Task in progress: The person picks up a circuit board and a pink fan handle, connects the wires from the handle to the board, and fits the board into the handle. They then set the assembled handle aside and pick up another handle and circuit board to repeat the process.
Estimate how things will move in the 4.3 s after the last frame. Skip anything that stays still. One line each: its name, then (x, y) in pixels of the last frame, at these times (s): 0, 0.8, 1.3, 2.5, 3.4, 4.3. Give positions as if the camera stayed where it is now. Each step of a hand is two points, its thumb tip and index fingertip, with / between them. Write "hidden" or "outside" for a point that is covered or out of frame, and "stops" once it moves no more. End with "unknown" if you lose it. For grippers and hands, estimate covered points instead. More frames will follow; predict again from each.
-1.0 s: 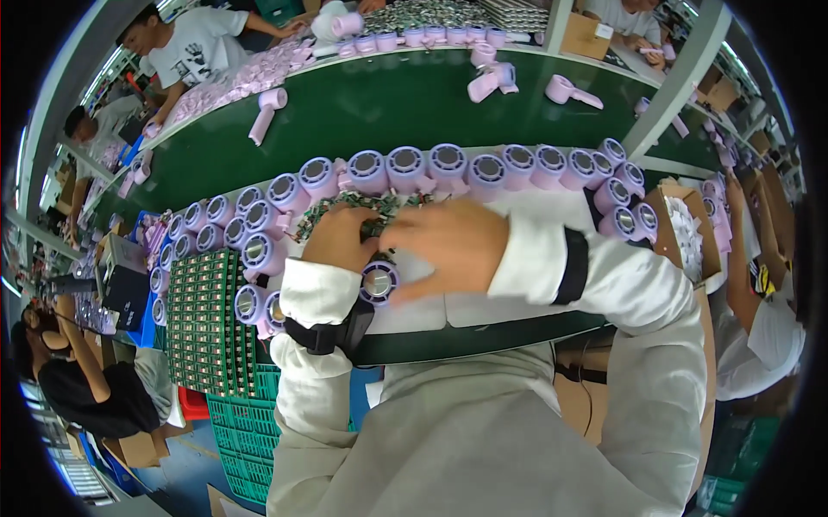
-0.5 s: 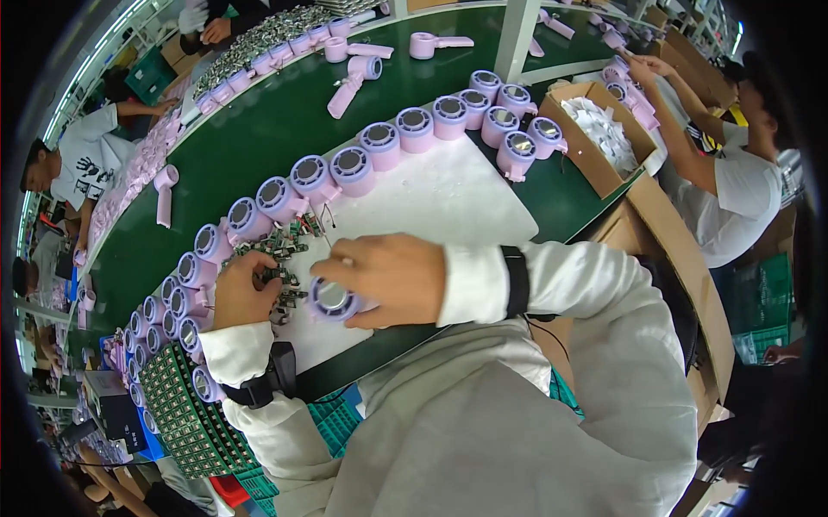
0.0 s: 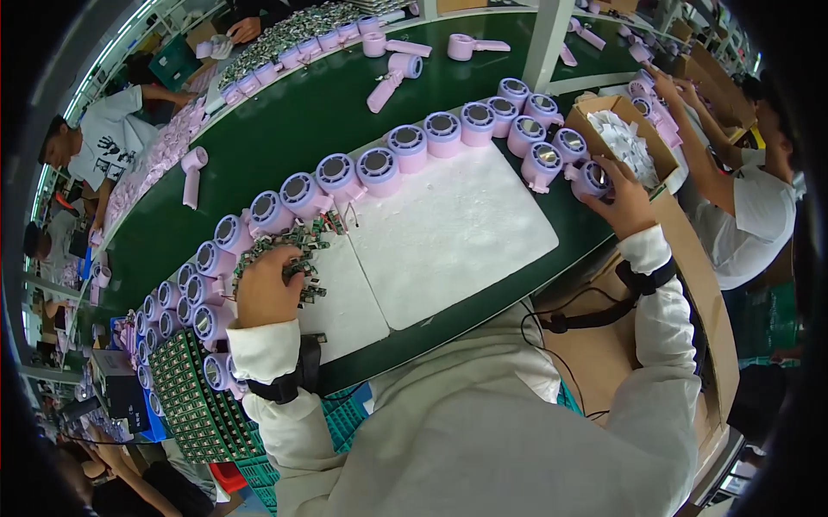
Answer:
pink fan with open handle: (193, 173) (193, 173) (193, 173) (439, 249) (416, 261) (458, 271)
small green circuit board: hidden (411, 328) (419, 320) (399, 313) (431, 339) (447, 341)
left hand: (301, 278)/(291, 260) (413, 333)/(404, 316) (428, 326)/(418, 308) (408, 326)/(398, 303) (437, 349)/(434, 326) (455, 353)/(455, 327)
right hand: (589, 197)/(599, 156) (390, 203)/(381, 178) (247, 162)/(216, 159) (494, 320)/(491, 308) (432, 295)/(411, 282) (461, 308)/(447, 295)

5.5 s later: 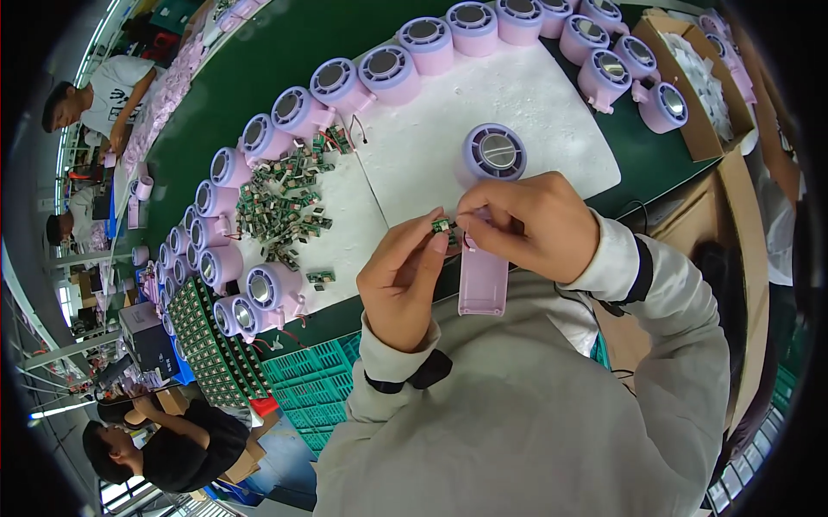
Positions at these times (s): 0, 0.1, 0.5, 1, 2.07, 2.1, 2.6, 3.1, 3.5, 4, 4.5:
small green circuit board: (442, 225) (443, 225) (451, 229) (465, 240) (461, 228) (462, 229) (468, 226) (457, 223) (465, 227) (471, 231) (483, 222)
left hand: (439, 244)/(436, 210) (440, 244)/(436, 210) (442, 248)/(439, 217) (453, 260)/(457, 234) (453, 250)/(457, 221) (453, 251)/(457, 220) (460, 248)/(462, 217) (455, 245)/(452, 212) (459, 247)/(453, 217) (461, 249)/(462, 220) (470, 251)/(465, 220)
right hand: (475, 227)/(469, 211) (475, 226)/(469, 213) (475, 231)/(471, 218) (484, 244)/(482, 229) (501, 259)/(468, 250) (501, 259)/(468, 249) (504, 254)/(485, 238) (496, 231)/(484, 217) (496, 224)/(491, 214) (496, 228)/(490, 220) (500, 226)/(486, 211)

